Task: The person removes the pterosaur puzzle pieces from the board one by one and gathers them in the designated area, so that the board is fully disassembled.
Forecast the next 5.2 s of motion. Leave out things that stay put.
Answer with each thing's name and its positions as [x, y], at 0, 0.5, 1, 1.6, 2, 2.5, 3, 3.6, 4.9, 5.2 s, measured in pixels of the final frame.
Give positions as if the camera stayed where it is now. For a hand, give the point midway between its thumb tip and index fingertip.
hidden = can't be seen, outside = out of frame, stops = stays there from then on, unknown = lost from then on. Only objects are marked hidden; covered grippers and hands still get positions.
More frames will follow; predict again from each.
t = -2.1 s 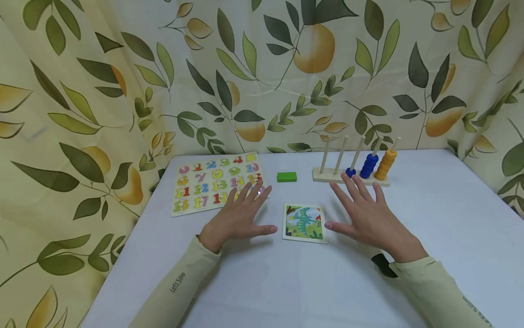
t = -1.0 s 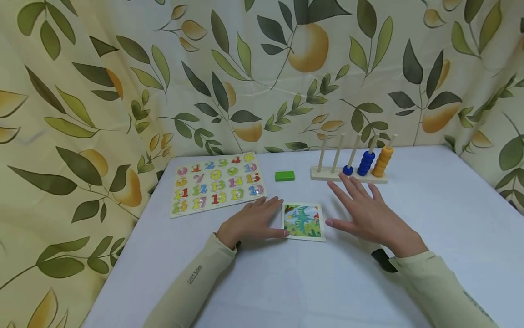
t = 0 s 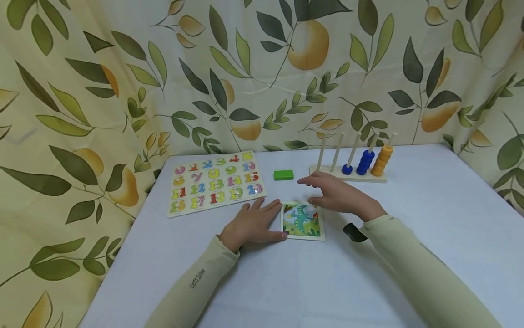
right hand: [312, 193] [300, 203] [299, 207] [300, 208] [299, 208] [299, 208] [298, 208] [297, 207] [297, 202] [302, 197]

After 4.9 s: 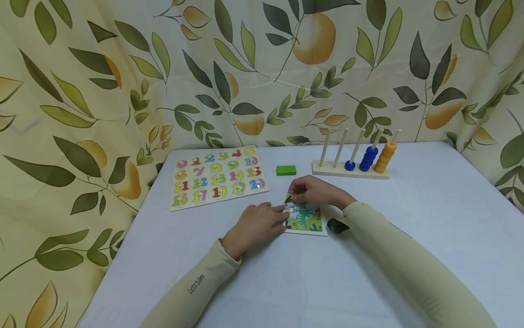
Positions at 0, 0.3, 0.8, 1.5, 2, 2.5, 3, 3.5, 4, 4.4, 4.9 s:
green and brown corner puzzle piece: [289, 199] [292, 195] [312, 186] [333, 186] [344, 192] [343, 195] [338, 192] [338, 192] [336, 193] hidden hidden
right hand: [300, 198] [304, 193] [325, 184] [346, 184] [357, 187] [354, 190] [351, 188] [352, 187] [338, 186] [313, 196] [307, 205]

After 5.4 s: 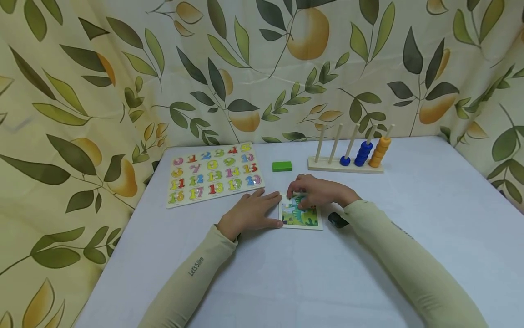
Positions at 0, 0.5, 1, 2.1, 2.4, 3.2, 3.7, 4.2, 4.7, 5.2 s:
teal and white edge puzzle piece: [297, 200] [298, 199] [298, 198] [297, 198] [295, 198] [297, 198] [297, 198] [308, 196] [328, 194] [343, 190]
right hand: [302, 203] [302, 203] [301, 203] [301, 202] [305, 195] [309, 194] [308, 193] [319, 191] [338, 189] [356, 185]

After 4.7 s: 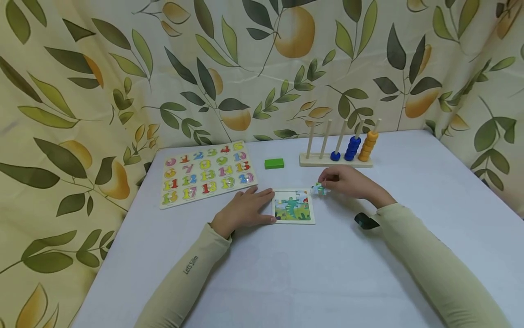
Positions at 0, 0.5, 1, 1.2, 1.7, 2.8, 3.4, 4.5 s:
teal and white edge puzzle piece: [319, 190] [334, 185] [342, 180] [341, 180] [338, 183] hidden hidden hidden
right hand: [329, 184] [346, 180] [352, 174] [352, 174] [351, 180] [329, 176] [309, 190] [306, 198]

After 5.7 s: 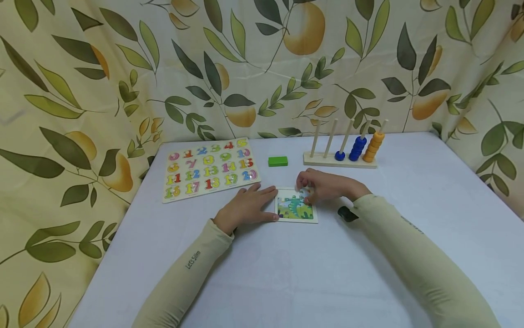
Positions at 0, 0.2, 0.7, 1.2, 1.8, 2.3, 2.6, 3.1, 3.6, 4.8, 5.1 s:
pale blue and red corner puzzle piece: [305, 193] [305, 193] [304, 192] [302, 190] [303, 188] [313, 186] [322, 187] [345, 184] [357, 181] [360, 186] [361, 186]
right hand: [310, 195] [309, 194] [309, 192] [311, 186] [314, 182] [324, 181] [334, 182] [357, 179] [369, 176] [371, 180] [372, 180]

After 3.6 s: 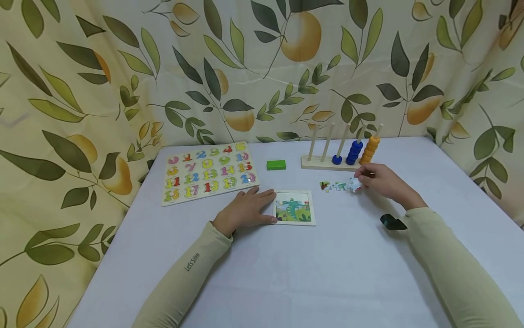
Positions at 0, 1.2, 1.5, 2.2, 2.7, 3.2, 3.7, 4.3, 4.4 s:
right hand: [365, 179] [368, 183] [368, 183] [366, 179] [341, 172] [302, 182] [294, 195] [295, 202] [295, 203]

